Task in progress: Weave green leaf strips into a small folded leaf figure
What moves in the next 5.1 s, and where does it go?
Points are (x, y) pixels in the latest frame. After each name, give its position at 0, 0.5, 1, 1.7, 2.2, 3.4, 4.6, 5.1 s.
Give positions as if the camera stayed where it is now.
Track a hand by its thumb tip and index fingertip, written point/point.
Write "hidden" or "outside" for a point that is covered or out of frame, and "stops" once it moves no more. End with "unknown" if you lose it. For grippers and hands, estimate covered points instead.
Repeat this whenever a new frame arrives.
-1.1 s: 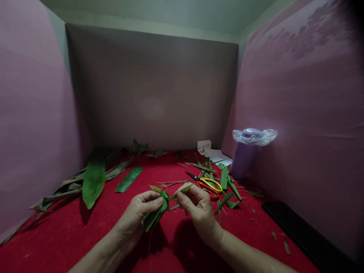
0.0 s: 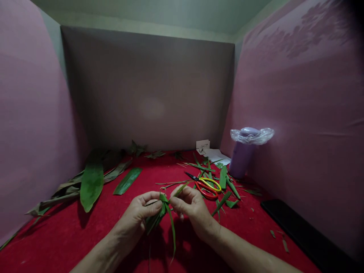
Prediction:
woven green leaf figure: (162, 209) (163, 207) (164, 208) (167, 210) (167, 211) (167, 211) (169, 215) (166, 215)
left hand: (165, 204)/(164, 199) (167, 201)/(166, 199) (168, 202)/(166, 200) (169, 206)/(168, 204) (168, 208)/(167, 204) (169, 206)/(169, 205) (173, 211)/(169, 211) (169, 208)/(166, 209)

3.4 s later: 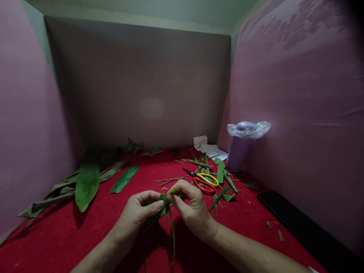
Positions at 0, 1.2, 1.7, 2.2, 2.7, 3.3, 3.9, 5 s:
woven green leaf figure: (163, 207) (166, 211) (163, 212) (157, 206) (157, 206) (160, 211) (162, 208) (153, 220)
left hand: (166, 202)/(166, 201) (169, 208)/(166, 207) (166, 205)/(163, 205) (161, 200)/(156, 195) (159, 201)/(155, 198) (162, 208)/(164, 207) (165, 206)/(169, 199) (166, 214)/(157, 243)
right hand: (169, 195)/(171, 201) (169, 197)/(170, 200) (172, 192)/(169, 192) (168, 216)/(156, 216) (171, 194)/(170, 198) (166, 196)/(167, 201) (165, 197)/(165, 201) (159, 208)/(161, 216)

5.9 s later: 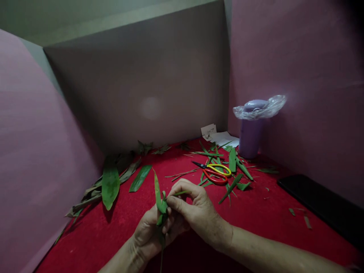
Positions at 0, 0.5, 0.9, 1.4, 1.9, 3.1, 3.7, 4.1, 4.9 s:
woven green leaf figure: (162, 211) (161, 209) (169, 213) (167, 207) (168, 208) (174, 210) (166, 200) (170, 204) (177, 208)
left hand: (171, 210)/(169, 215) (167, 203)/(166, 206) (172, 208)/(170, 204) (169, 203)/(172, 204) (170, 204)/(174, 204) (178, 210)/(179, 212) (168, 192)/(168, 192) (174, 197)/(172, 201) (180, 205)/(177, 213)
right hand: (168, 198)/(171, 205) (172, 241)/(168, 235) (173, 205)/(171, 208) (177, 196)/(178, 202) (173, 198)/(175, 205) (170, 198)/(172, 198) (178, 197)/(173, 196) (178, 193)/(174, 197) (176, 193)/(179, 193)

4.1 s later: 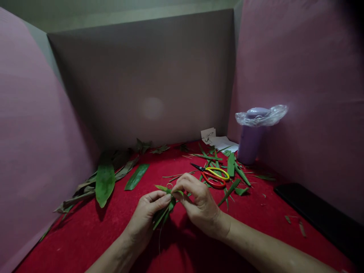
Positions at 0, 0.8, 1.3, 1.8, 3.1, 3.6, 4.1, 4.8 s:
woven green leaf figure: (168, 205) (176, 209) (174, 210) (175, 205) (165, 196) (168, 203) (170, 204) (167, 200)
left hand: (172, 198)/(170, 202) (179, 206)/(174, 215) (176, 202)/(176, 212) (178, 202)/(172, 209) (170, 199)/(172, 203) (173, 200)/(170, 206) (174, 204)/(171, 210) (172, 198)/(171, 206)
right hand: (177, 194)/(173, 198) (176, 193)/(179, 193) (177, 194)/(179, 194) (177, 187)/(181, 188) (173, 184)/(174, 196) (182, 188)/(170, 181) (183, 187)/(171, 187) (175, 196)/(173, 199)

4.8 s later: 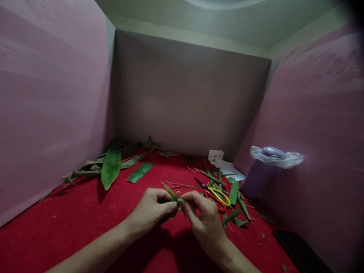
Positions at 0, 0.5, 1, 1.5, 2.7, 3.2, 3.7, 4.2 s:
woven green leaf figure: (174, 203) (174, 206) (173, 204) (174, 207) (173, 209) (174, 210) stops
left hand: (180, 203)/(175, 210) (180, 204)/(175, 212) (181, 201)/(175, 209) (181, 202)/(180, 204) (181, 202)/(178, 209) (182, 203)/(178, 213) (182, 205)/(178, 216) (180, 207)/(175, 218)

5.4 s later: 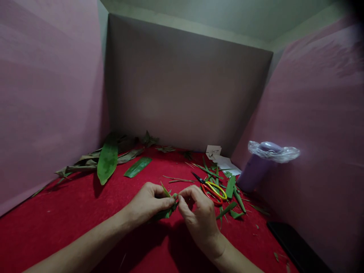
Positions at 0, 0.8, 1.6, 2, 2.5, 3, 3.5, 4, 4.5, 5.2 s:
woven green leaf figure: (169, 207) (169, 208) (169, 210) (170, 208) (169, 205) (167, 200) (168, 200) (169, 202) (170, 203) (172, 204)
left hand: (177, 200)/(172, 210) (177, 202)/(173, 210) (177, 206)/(174, 208) (177, 203)/(175, 201) (177, 199)/(176, 197) (173, 191)/(172, 189) (174, 191)/(173, 188) (176, 194)/(175, 191) (176, 197)/(176, 194) (177, 198)/(178, 194)
right hand: (181, 198)/(180, 202) (182, 198)/(179, 202) (181, 200)/(176, 204) (181, 196)/(175, 196) (180, 196)/(175, 197) (176, 194)/(175, 203) (177, 198)/(179, 206) (178, 200)/(180, 207) (179, 202)/(182, 208) (180, 204)/(184, 209)

